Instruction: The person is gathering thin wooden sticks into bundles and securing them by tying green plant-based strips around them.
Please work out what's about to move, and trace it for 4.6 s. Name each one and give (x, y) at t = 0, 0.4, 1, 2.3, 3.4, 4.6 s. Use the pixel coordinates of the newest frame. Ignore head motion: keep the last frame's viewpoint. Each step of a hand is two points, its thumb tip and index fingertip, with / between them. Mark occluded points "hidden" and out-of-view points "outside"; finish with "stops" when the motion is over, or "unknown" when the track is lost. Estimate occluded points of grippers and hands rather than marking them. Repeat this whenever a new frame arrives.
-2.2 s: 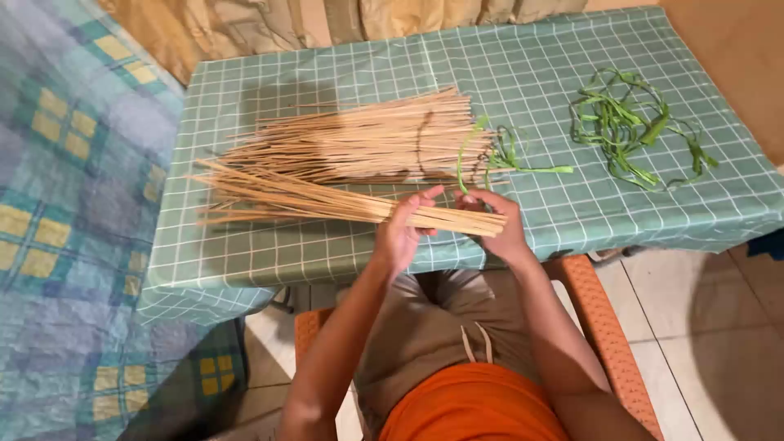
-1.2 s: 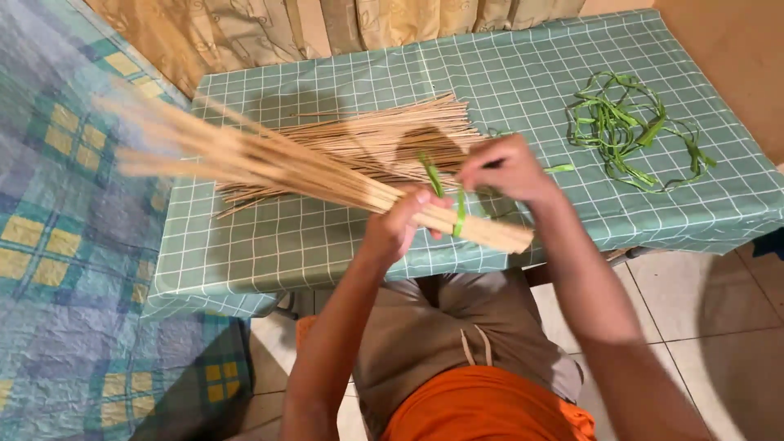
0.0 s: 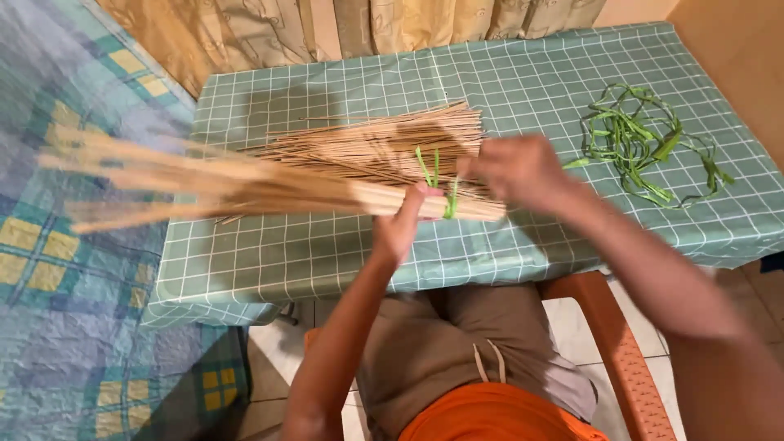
thick bundle of wooden sticks: (288, 192) (273, 220) (246, 199) (336, 196) (261, 230) (259, 222)
green tying strip: (450, 200) (439, 170) (437, 171) (451, 204) (448, 211) (437, 214)
left hand: (425, 186)/(435, 190) (404, 165)/(412, 158) (418, 153)/(404, 155) (412, 189)/(431, 185) (432, 207)/(424, 198) (425, 207)/(422, 191)
right hand: (481, 174)/(468, 172) (461, 219)/(445, 209) (462, 197)/(452, 191) (485, 186)/(472, 174) (471, 198)/(473, 195) (433, 203)/(434, 197)

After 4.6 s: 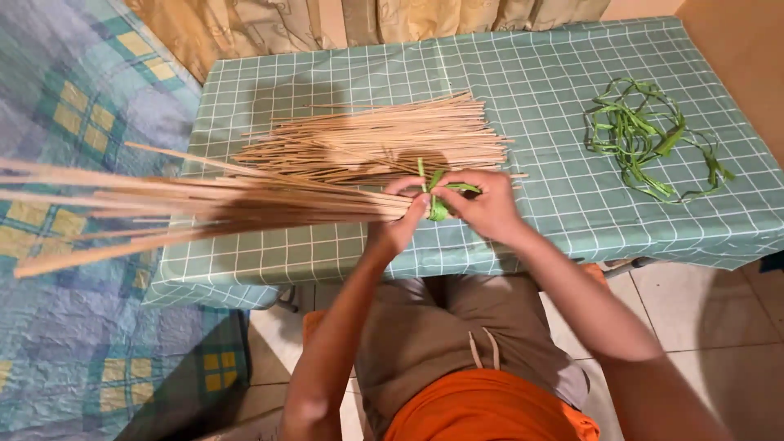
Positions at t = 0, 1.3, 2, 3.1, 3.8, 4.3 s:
thick bundle of wooden sticks: (263, 205) (261, 204) (281, 194) (269, 211) (274, 202) (283, 199)
green tying strip: (439, 202) (432, 213) (435, 217) (432, 212) (445, 225) (435, 222)
left hand: (427, 195)/(424, 179) (426, 216)/(423, 207) (432, 202)/(424, 204) (428, 206)/(428, 207) (434, 217)/(428, 224) (421, 205)/(422, 207)
right hand: (434, 190)/(436, 184) (429, 213)/(439, 190) (437, 210)/(430, 212) (436, 214)/(433, 202) (445, 228)/(453, 221) (447, 211)/(442, 210)

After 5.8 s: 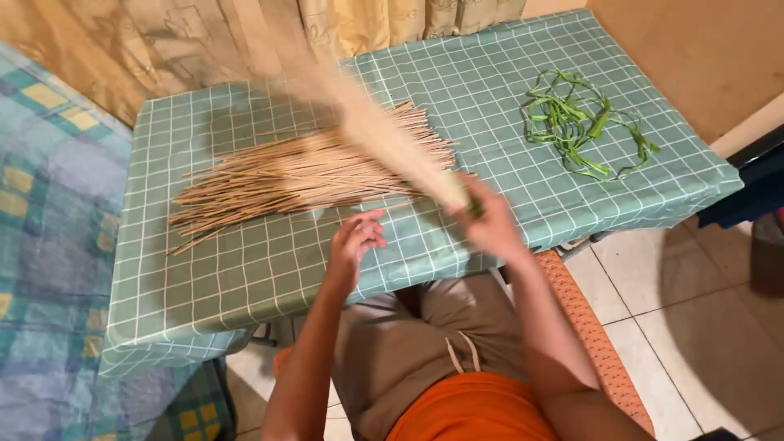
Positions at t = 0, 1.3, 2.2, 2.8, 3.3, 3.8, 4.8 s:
thick bundle of wooden sticks: (361, 123) (506, 149) stops
green tying strip: (473, 208) (546, 202) stops
small bunch of wooden sticks: hidden hidden (296, 244) (290, 237) (289, 236) (284, 237) (312, 232)
left hand: (369, 226)/(379, 214) (330, 210)/(359, 202) (335, 206)/(351, 217) (343, 205)/(363, 211) (346, 205)/(365, 210) (337, 205)/(352, 197) (330, 205)/(353, 212)
right hand: (441, 216)/(443, 178) (426, 193)/(420, 190) (420, 182)/(423, 177) (428, 186)/(428, 173) (429, 193)/(427, 184) (423, 190)/(423, 193) (447, 187)/(454, 158)

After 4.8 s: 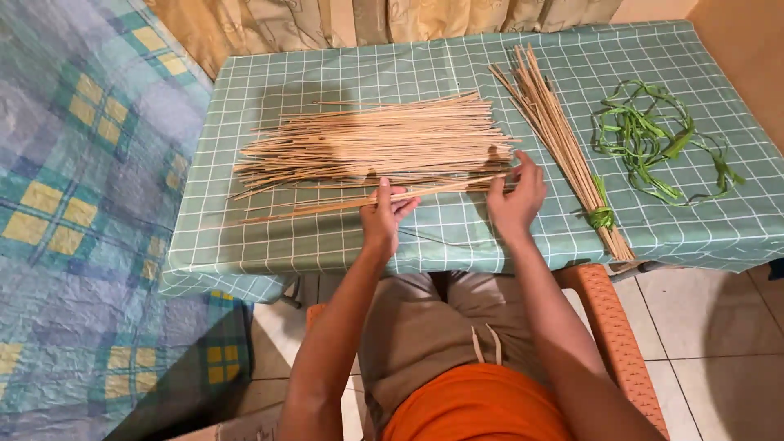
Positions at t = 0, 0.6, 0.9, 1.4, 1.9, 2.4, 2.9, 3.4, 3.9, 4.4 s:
small bunch of wooden sticks: (361, 202) (361, 200) (366, 187) (398, 164) (399, 155) (415, 147) (410, 111) (433, 135) (425, 137) (422, 138)
left hand: (383, 179)/(402, 191) (387, 178)/(407, 192) (390, 180)/(401, 210) (413, 185)/(426, 209) (403, 181)/(420, 187) (417, 177)/(431, 193) (415, 122)/(433, 130) (432, 172)/(450, 184) (419, 188)/(443, 191) (418, 188)/(441, 190)
right hand: (501, 183)/(515, 154) (480, 193)/(471, 163) (468, 192)/(465, 181) (494, 188)/(486, 177) (506, 191)/(510, 164) (433, 231)/(429, 221) (445, 256)/(445, 208) (478, 192)/(481, 191) (477, 158)/(481, 157) (503, 182)/(503, 184)

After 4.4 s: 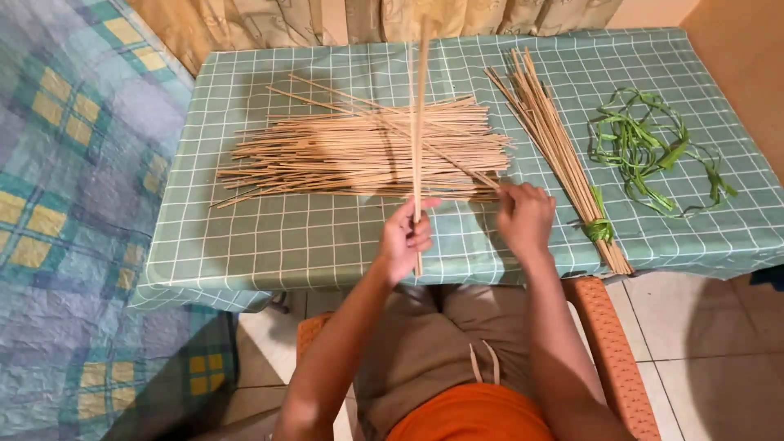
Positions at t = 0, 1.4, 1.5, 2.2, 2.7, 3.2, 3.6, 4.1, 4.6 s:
small bunch of wooden sticks: (418, 147) (343, 158) (332, 152) (383, 147) (395, 140) (412, 139) (405, 137) stops
left hand: (414, 200)/(438, 201) (377, 186)/(399, 202) (370, 185)/(391, 196) (394, 188)/(415, 194) (394, 185)/(427, 196) (409, 192)/(438, 207) (404, 194)/(433, 205) stops
right hand: (501, 193)/(500, 194) (419, 246)/(420, 243) (431, 233)/(429, 221) (417, 292)/(410, 228) (460, 225)/(436, 208) (472, 233)/(462, 214) (512, 217)/(500, 198) (511, 209)/(503, 190) (436, 228)/(435, 212)

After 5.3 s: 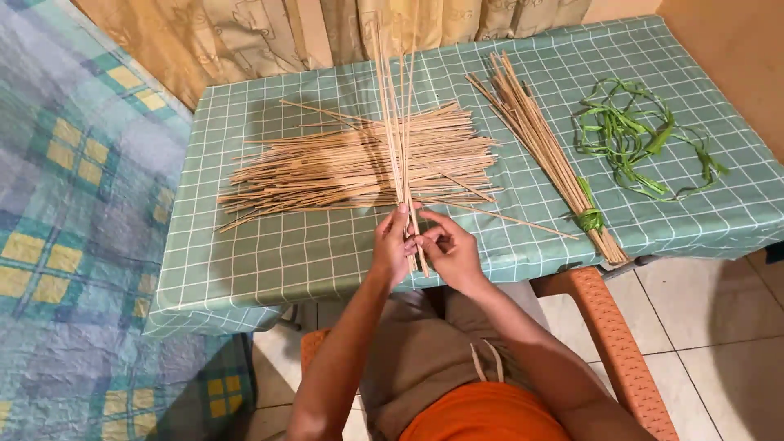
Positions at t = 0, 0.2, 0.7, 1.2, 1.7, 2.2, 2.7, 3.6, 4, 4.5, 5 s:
small bunch of wooden sticks: (398, 153) (397, 152) (388, 146) (371, 150) (378, 154) (381, 152) (376, 150) (378, 161) (364, 161) (388, 157) (383, 160)
single thin wooden stick: (502, 217) (502, 217) (502, 217) (502, 217) (502, 217) (502, 217) (502, 217) (502, 217) (502, 217) (502, 217) (466, 198)
left hand: (404, 204)/(418, 204) (403, 205)/(419, 208) (403, 204)/(416, 219) (395, 202)/(406, 216) (387, 199)/(407, 214) (385, 200)/(410, 216) (381, 198)/(410, 214) (398, 202)/(412, 225) (383, 201)/(402, 213) (391, 204)/(416, 219) (388, 203)/(416, 217)
right hand: (418, 239)/(421, 214) (413, 240)/(417, 223) (410, 250)/(412, 228) (406, 285)/(402, 234) (438, 227)/(437, 219) (468, 213)/(465, 190) (498, 196)/(493, 187) (409, 278)/(418, 247) (416, 284)/(418, 248) (436, 240)/(435, 230) (498, 210)/(496, 208)

